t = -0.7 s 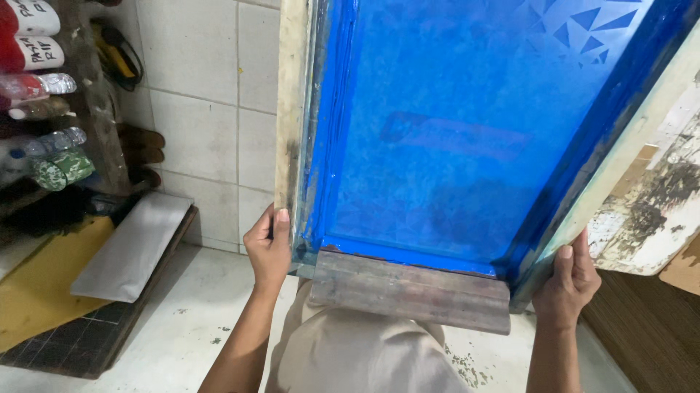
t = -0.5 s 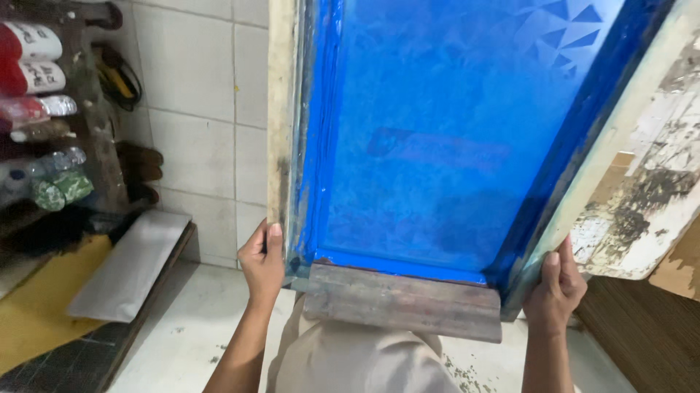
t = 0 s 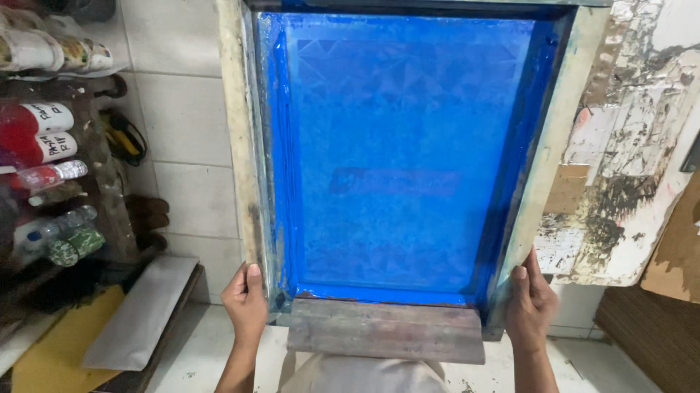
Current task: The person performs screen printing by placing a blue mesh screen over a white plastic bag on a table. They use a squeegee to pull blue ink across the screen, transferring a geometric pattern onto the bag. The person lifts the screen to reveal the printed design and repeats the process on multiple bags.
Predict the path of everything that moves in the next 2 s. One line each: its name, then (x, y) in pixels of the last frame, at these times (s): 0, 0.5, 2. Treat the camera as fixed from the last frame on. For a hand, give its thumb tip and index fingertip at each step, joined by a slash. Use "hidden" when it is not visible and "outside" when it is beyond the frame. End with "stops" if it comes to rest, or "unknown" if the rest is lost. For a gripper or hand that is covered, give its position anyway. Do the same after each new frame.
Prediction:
wood-framed blue mesh screen: (399, 164) (389, 176) (394, 182)
wooden squeegee: (385, 331) (391, 339) (428, 40)
left hand: (254, 273)/(256, 297) (253, 275)/(261, 263) (315, 344)/(247, 284)
right hand: (521, 276)/(533, 256) (519, 304)/(531, 291) (409, 56)/(412, 33)

